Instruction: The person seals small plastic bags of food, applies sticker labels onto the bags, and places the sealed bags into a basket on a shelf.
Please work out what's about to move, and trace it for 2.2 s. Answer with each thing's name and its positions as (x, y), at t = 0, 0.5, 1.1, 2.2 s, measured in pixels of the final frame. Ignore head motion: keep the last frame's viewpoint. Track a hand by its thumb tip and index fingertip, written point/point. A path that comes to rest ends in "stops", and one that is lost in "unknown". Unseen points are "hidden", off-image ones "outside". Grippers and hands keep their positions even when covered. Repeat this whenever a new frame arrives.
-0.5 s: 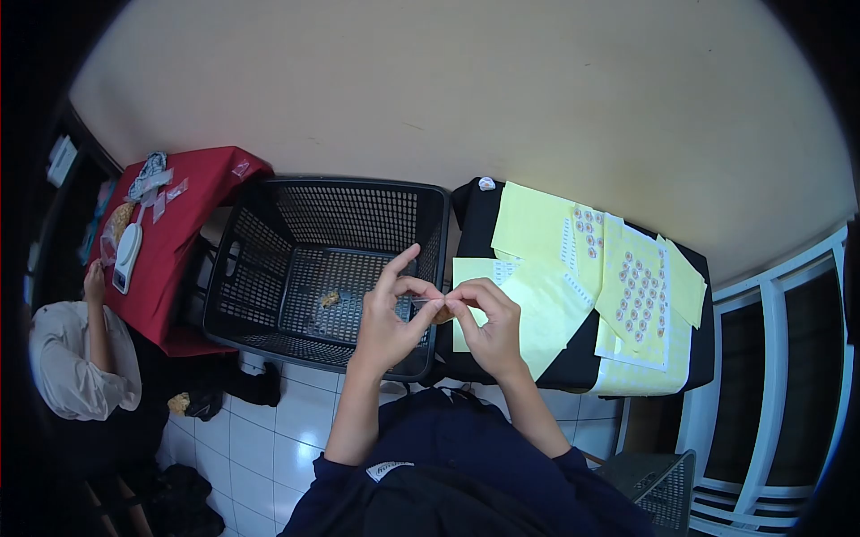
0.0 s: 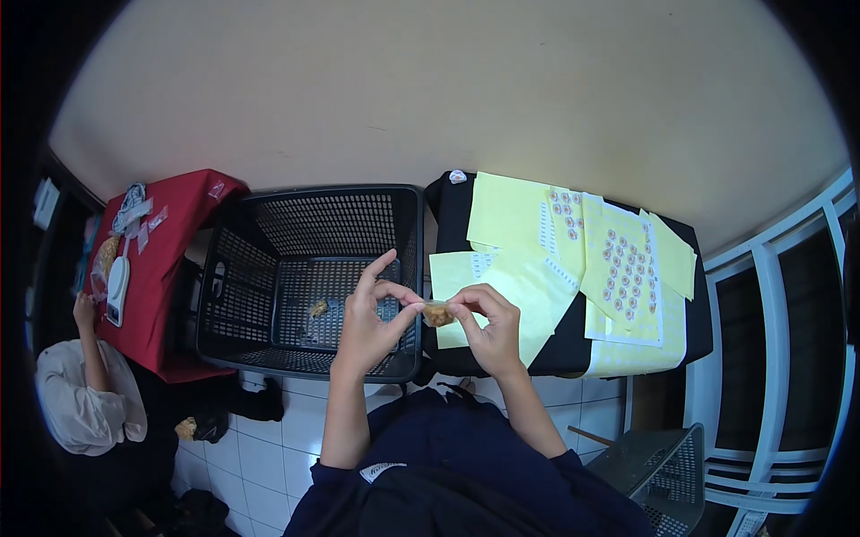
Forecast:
small clear plastic bag of snacks: (437, 314) (485, 307) (493, 313) (514, 246)
left hand: (419, 306)/(394, 253) (395, 294)/(375, 262) (478, 322)/(460, 274) (520, 269)/(511, 243)
right hand: (453, 305)/(454, 302) (504, 295)/(502, 295) (511, 307)/(510, 303) (558, 365)/(553, 368)

